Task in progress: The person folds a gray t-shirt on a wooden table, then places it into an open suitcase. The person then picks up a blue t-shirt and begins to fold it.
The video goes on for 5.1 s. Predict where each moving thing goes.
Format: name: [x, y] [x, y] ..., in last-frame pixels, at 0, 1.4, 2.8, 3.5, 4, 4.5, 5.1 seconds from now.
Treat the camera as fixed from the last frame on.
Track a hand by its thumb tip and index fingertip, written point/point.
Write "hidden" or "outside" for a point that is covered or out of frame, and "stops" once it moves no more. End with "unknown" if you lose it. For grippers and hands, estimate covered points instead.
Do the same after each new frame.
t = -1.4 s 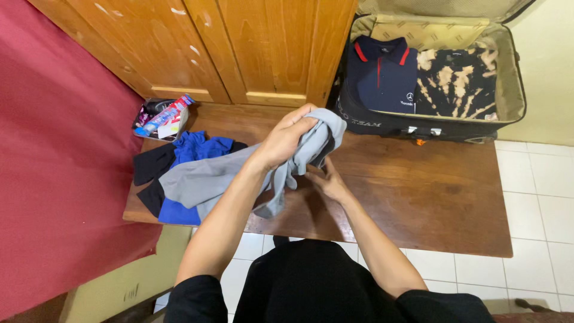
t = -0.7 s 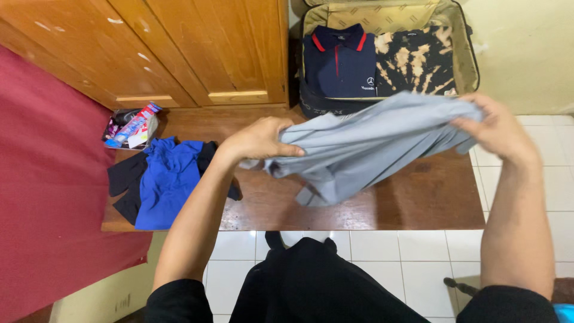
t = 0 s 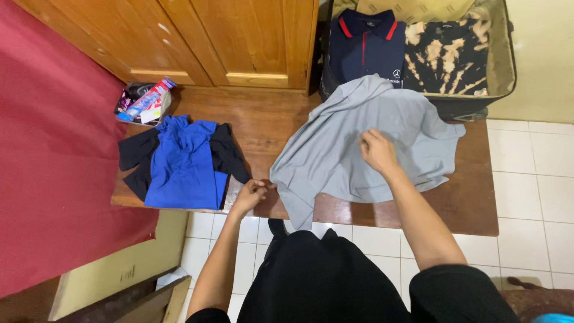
gray t-shirt: [359, 144] [373, 190] [350, 182] [350, 181] [355, 179] [353, 178] [352, 188]
left hand: [266, 187]/[265, 183] [317, 177]/[317, 165] [284, 140]/[272, 129] [299, 138]/[288, 124] [311, 122]/[303, 109] [260, 159]/[247, 148] [253, 221]/[241, 214]
right hand: [364, 144]/[364, 142] [434, 214]/[439, 202] [415, 150]/[427, 139] [416, 154]/[433, 145] [411, 140]/[427, 129] [435, 162]/[449, 151] [453, 227]/[468, 215]

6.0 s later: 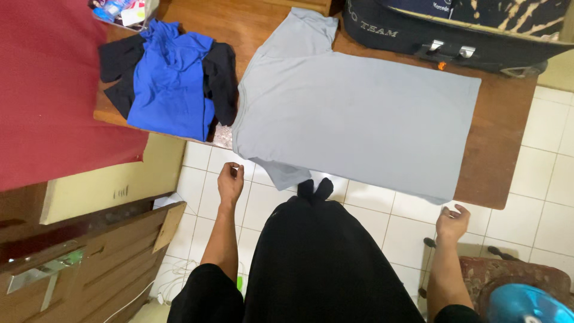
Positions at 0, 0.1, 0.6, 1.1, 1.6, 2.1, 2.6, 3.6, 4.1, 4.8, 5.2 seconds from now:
gray t-shirt: [352, 121] [351, 118] [349, 96] [351, 104] [347, 107] [342, 102] [343, 117] [333, 126] [323, 127] [335, 131] [341, 111]
left hand: [242, 167]/[238, 166] [243, 154]/[240, 152] [257, 99]/[247, 86] [270, 4]/outside outside [246, 23]/[242, 20] [233, 78]/[235, 80] [224, 71]/[217, 62] [216, 74]/[204, 64] [241, 67]/[237, 65] [236, 19]/[233, 16]
right hand: [444, 204]/[457, 202] [452, 197]/[463, 192] [426, 146]/[442, 134] [466, 88]/[470, 68] [457, 75]/[458, 68] [469, 97]/[473, 87] [451, 124]/[454, 114] [313, 128]/[306, 121] [280, 166]/[279, 165] [438, 113]/[444, 98] [468, 76]/[474, 71]

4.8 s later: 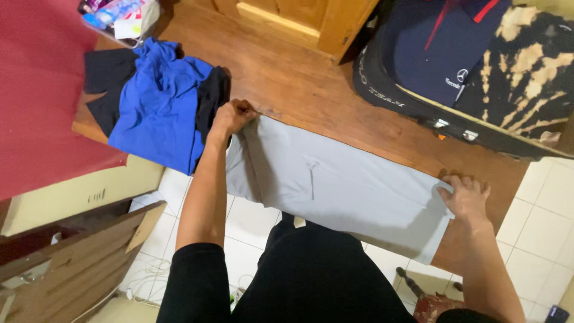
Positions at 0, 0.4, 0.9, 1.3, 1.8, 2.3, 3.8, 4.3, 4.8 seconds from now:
gray t-shirt: [336, 187] [349, 167] [349, 165] [352, 165] [355, 170] [356, 168] [343, 156] stops
left hand: [254, 115]/[249, 111] [257, 70]/[255, 66] [282, 94]/[268, 71] [341, 121]/[344, 108] [347, 129]/[348, 107] [287, 165]/[285, 151] [265, 91]/[258, 68] [283, 129]/[280, 106] [270, 150]/[276, 130]
right hand: [439, 189]/[446, 175] [471, 160]/[477, 156] [444, 169]/[463, 158] [379, 145]/[391, 127] [469, 181]/[487, 170] [456, 187]/[463, 179] [291, 136]/[294, 109] [289, 140]/[293, 114] [319, 185]/[305, 172]

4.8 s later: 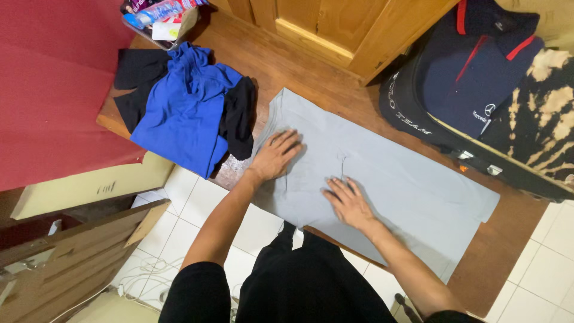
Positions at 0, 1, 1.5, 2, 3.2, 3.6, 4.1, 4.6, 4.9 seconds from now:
gray t-shirt: [363, 182] [361, 183] [362, 183] [360, 186] [366, 201] [366, 202] [371, 205] [377, 181] [372, 176]
left hand: [291, 163]/[301, 145] [297, 125]/[290, 122] [311, 136]/[298, 110] [325, 129]/[324, 106] [252, 215]/[249, 200] [265, 205]/[266, 205] [258, 195]/[264, 195] [273, 139]/[271, 135] [254, 156]/[252, 152]
right hand: [334, 205]/[322, 190] [341, 143]/[349, 126] [319, 165]/[332, 142] [315, 144]/[326, 121] [420, 295]/[440, 284] [423, 301]/[432, 295] [447, 300]/[449, 299] [461, 237]/[470, 232] [466, 226]/[468, 223]

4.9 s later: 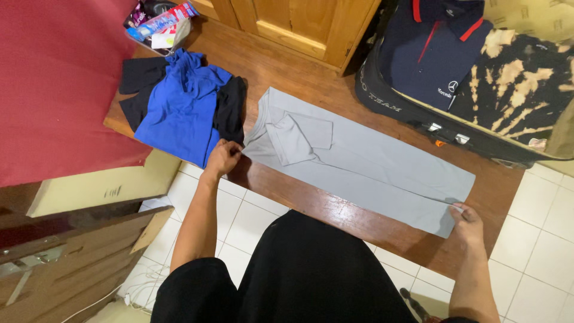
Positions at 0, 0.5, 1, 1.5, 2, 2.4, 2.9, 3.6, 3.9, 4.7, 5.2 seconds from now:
gray t-shirt: [354, 161] [358, 164] [362, 164] [367, 163] [366, 164] [376, 188] [357, 173] [349, 169] [355, 168] [356, 163] [351, 162]
left hand: [242, 151]/[240, 148] [250, 156]/[244, 151] [293, 164]/[294, 158] [345, 174]/[348, 169] [361, 210]/[376, 195] [294, 210]/[298, 189] [263, 175]/[253, 169] [291, 185]/[287, 179] [297, 186]/[285, 176] [296, 184]/[280, 171] [269, 173]/[257, 172]
right hand: [447, 202]/[450, 199] [443, 215]/[455, 207] [447, 229]/[465, 224] [446, 230]/[460, 221] [424, 230]/[446, 219] [435, 258]/[456, 249] [320, 193]/[316, 180] [324, 153]/[322, 142] [346, 138]/[349, 133] [333, 127]/[331, 116] [298, 185]/[287, 173]

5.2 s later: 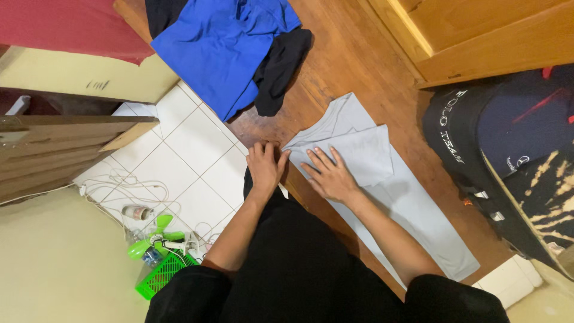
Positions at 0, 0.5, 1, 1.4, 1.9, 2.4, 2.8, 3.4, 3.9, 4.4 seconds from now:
gray t-shirt: [378, 188] [372, 186] [370, 186] [370, 183] [371, 184] [376, 193] [382, 198] [379, 193] [383, 197] [378, 201]
left hand: [288, 154]/[276, 146] [331, 142]/[330, 123] [335, 137]/[331, 111] [334, 137]/[330, 111] [298, 149]/[283, 135] [297, 184]/[301, 178] [299, 185]/[308, 175] [306, 117]/[305, 112] [346, 92]/[341, 91] [346, 88]/[344, 85]
right hand: [311, 180]/[306, 163] [347, 108]/[357, 99] [346, 99]/[353, 99] [352, 94]/[356, 95] [348, 100]/[354, 98] [376, 122]/[382, 115] [395, 127]/[384, 125] [378, 136]/[381, 128] [314, 163]/[324, 145] [306, 174]/[316, 153]

